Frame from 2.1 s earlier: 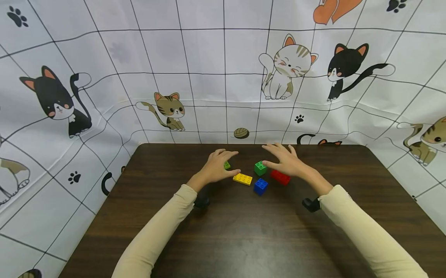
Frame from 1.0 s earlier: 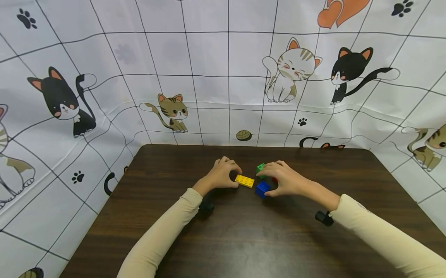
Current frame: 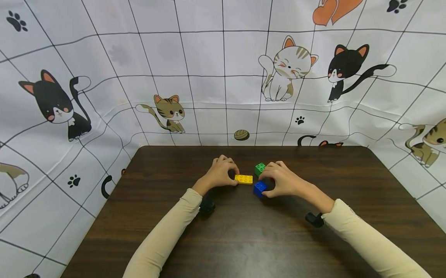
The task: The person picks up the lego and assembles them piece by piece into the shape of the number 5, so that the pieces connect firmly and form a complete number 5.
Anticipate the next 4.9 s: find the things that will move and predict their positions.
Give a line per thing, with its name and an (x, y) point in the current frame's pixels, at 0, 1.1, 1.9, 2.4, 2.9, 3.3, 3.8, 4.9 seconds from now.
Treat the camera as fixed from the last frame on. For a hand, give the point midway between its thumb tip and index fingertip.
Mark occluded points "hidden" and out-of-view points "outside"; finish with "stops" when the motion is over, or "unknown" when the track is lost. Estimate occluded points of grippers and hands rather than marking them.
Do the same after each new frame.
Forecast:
blue square lego brick: (260, 189) (255, 176) (250, 171) (249, 171) stops
right hand: (258, 187) (255, 174) (249, 170) (248, 171) stops

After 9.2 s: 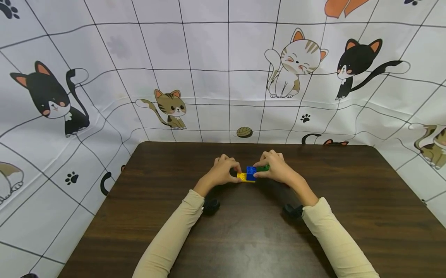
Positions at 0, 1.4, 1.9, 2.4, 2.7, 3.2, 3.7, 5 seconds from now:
long red lego brick: hidden (285, 179) (285, 179) (285, 179) (284, 178) (284, 176) (284, 175) (276, 152)
right hand: (251, 172) (259, 167) (275, 171) (284, 179) (287, 181) (288, 178) (287, 177) (279, 156)

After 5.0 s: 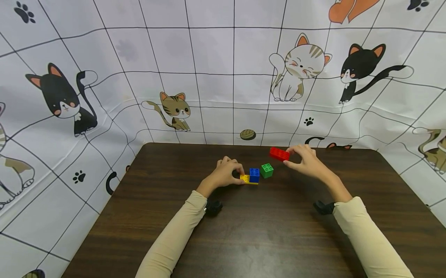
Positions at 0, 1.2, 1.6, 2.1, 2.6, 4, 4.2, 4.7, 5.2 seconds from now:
long red lego brick: (279, 154) (254, 159) (251, 163) (250, 166) stops
right hand: (283, 158) (259, 162) (256, 166) (254, 169) stops

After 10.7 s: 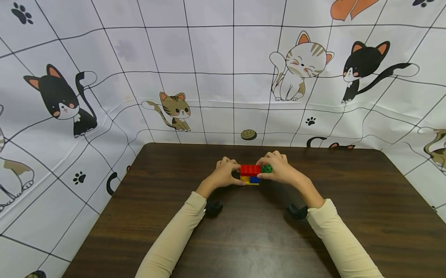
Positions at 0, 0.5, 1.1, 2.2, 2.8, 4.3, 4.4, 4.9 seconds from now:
green square lego brick: (267, 169) (267, 169) (267, 169) (269, 170) (268, 170) (267, 159) (266, 158) (256, 158)
right hand: (254, 172) (254, 171) (261, 168) (265, 170) (266, 171) (266, 161) (266, 160) (257, 160)

